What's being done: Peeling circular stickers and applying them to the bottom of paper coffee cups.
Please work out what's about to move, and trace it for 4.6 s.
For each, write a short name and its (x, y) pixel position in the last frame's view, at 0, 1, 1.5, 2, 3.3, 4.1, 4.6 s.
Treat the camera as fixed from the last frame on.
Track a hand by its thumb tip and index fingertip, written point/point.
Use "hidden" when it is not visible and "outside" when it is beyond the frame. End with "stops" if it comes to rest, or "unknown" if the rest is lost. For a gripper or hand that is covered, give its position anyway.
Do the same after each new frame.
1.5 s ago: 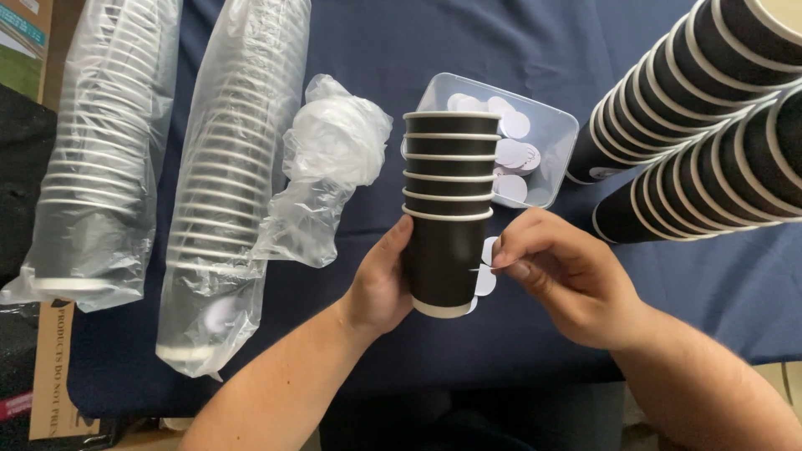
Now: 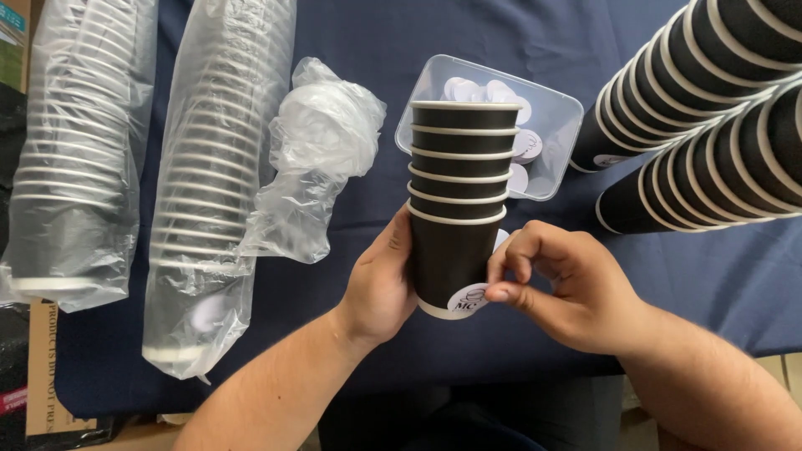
round white MC logo sticker: (469, 298) (462, 288) (461, 289) (462, 312) (468, 289) (462, 275) (460, 278)
left hand: (402, 207)/(463, 194) (415, 223)/(453, 179) (406, 230)/(412, 174) (406, 233)/(417, 175) (433, 247)/(422, 178) (432, 245)/(417, 174) (425, 245)/(416, 176)
right hand: (490, 292)/(527, 283) (476, 287)/(528, 279) (475, 304)/(532, 308) (477, 330)/(514, 339) (494, 274)/(546, 279) (481, 271)/(535, 276) (464, 277)/(464, 272)

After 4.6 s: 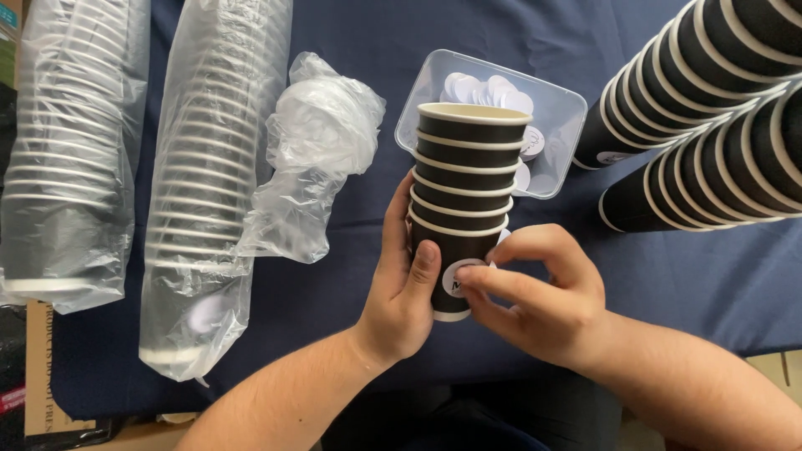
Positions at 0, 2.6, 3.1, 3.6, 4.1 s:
short stack of black paper cups: (461, 204) (356, 186) (384, 191) (381, 194) (391, 188)
black paper cup: (454, 273) hidden hidden outside outside
left hand: (427, 245)/(417, 174) (399, 207)/(315, 147) (429, 225)/(340, 163) (430, 230)/(336, 163) (436, 225)/(343, 151)

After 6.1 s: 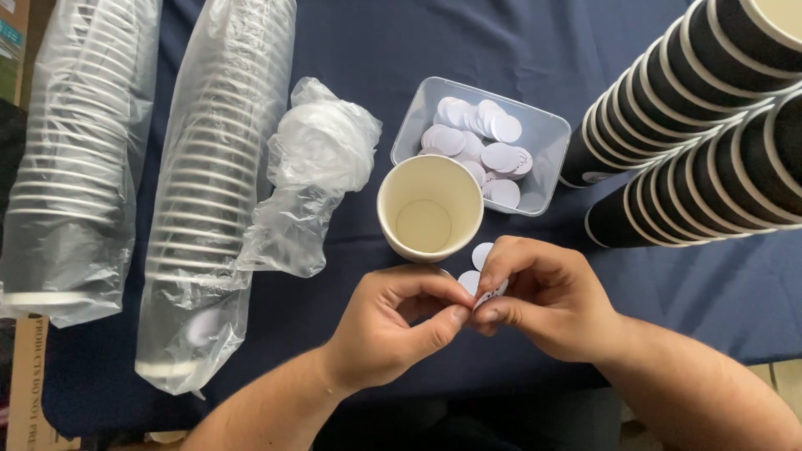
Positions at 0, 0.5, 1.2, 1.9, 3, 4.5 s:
round white MC logo sticker: (490, 294) (488, 295) (488, 297) (489, 298) (473, 347) (470, 315)
left hand: (465, 314)/(473, 308) (467, 313)/(472, 309) (468, 318)/(472, 315) (470, 317)/(477, 318) (461, 353)/(461, 340) (455, 319)/(460, 319)
right hand: (486, 311)/(490, 290) (483, 312)/(489, 291) (484, 312)/(488, 294) (485, 314)/(490, 295) (492, 364)/(492, 351) (478, 328)/(487, 322)

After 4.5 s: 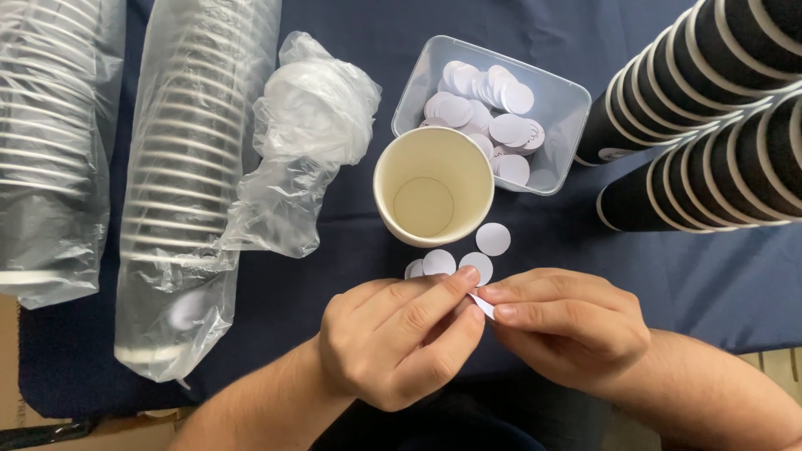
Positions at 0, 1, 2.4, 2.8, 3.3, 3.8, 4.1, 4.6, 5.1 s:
short stack of black paper cups: (434, 187) (434, 187) (434, 187) (434, 187) (434, 187) (434, 187) (434, 187) (434, 187) (392, 187)
round white MC logo sticker: (482, 306) (486, 305) (476, 300) (479, 310) (484, 309) (474, 311) (480, 294) (513, 234) (547, 226)
left hand: (469, 313)/(473, 312) (468, 325)/(480, 313) (470, 294)/(471, 296) (472, 301)/(470, 297) (473, 300)/(469, 298) (459, 328)/(444, 309) (460, 294)/(456, 295) (421, 264)/(320, 167) (359, 214)/(381, 163)
right hand: (488, 318)/(500, 312) (487, 317)/(498, 310) (476, 316)/(488, 309) (486, 323)/(485, 304) (498, 289)/(488, 275) (480, 291)/(484, 254) (476, 334)/(489, 279) (549, 248)/(552, 234) (578, 227)/(576, 216)

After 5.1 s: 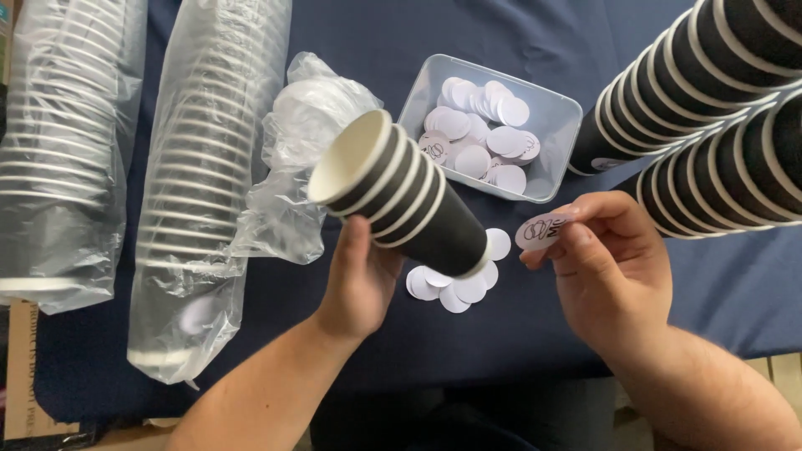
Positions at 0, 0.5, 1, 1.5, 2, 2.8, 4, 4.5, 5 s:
short stack of black paper cups: (395, 194) (401, 197) (416, 203) (417, 211) (420, 216) (437, 230) (402, 201) stops
black paper cup: (445, 233) (461, 205) (476, 197) (480, 199) (483, 201) (504, 230) hidden hidden (767, 310)
round white MC logo sticker: (543, 231) (559, 215) (493, 243) (487, 238) (487, 233) (501, 257) hidden hidden hidden
left hand: (364, 220)/(385, 172) (367, 229)/(404, 176) (399, 241)/(407, 180) (416, 258)/(400, 180) (425, 265)/(424, 190) (441, 279)/(438, 205) (448, 252)/(400, 181) (446, 253)/(400, 184) (450, 253)/(409, 191)
right hand: (572, 231)/(570, 220) (585, 239)/(577, 234) (526, 246)/(525, 240) (516, 246)/(518, 237) (509, 245)/(515, 235) (490, 265)/(518, 231) unknown

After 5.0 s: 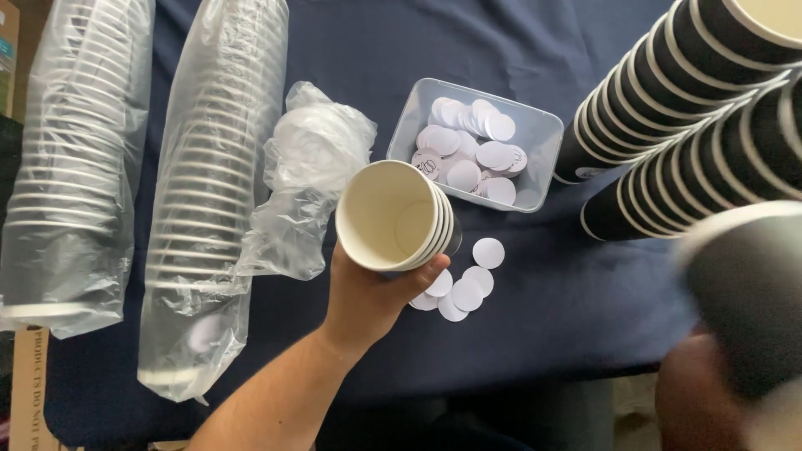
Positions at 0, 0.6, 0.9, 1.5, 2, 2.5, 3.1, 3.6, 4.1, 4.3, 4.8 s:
short stack of black paper cups: (397, 218) (405, 221) (406, 222) (404, 219) (401, 221) (405, 218) (432, 223) (450, 228) (421, 211) (414, 198) (410, 197)
black paper cup: (752, 307) (579, 256) (575, 240) (575, 240) (575, 240) (580, 237) (612, 223) stops
tall stack of black paper cups: (704, 167) (704, 167) (704, 167) (735, 173) (743, 154) stops
left hand: (445, 262)/(404, 206) (449, 268)/(405, 202) (451, 268)/(403, 198) (447, 266)/(393, 193) (445, 267)/(390, 193) (447, 263)/(397, 195) (466, 267)/(417, 202) (473, 275)/(423, 201) (452, 252)/(397, 193) (443, 243)/(385, 183) (439, 240)/(378, 178)
right hand: (726, 339)/(738, 241) (561, 297)/(635, 252) (574, 295)/(649, 257) (615, 240)/(674, 209) (642, 261)/(700, 214) (513, 331)/(525, 268) (249, 403)/(290, 365) (253, 405)/(306, 366) (452, 147)/(463, 129) (452, 89)/(447, 102) (446, 148)/(441, 144)

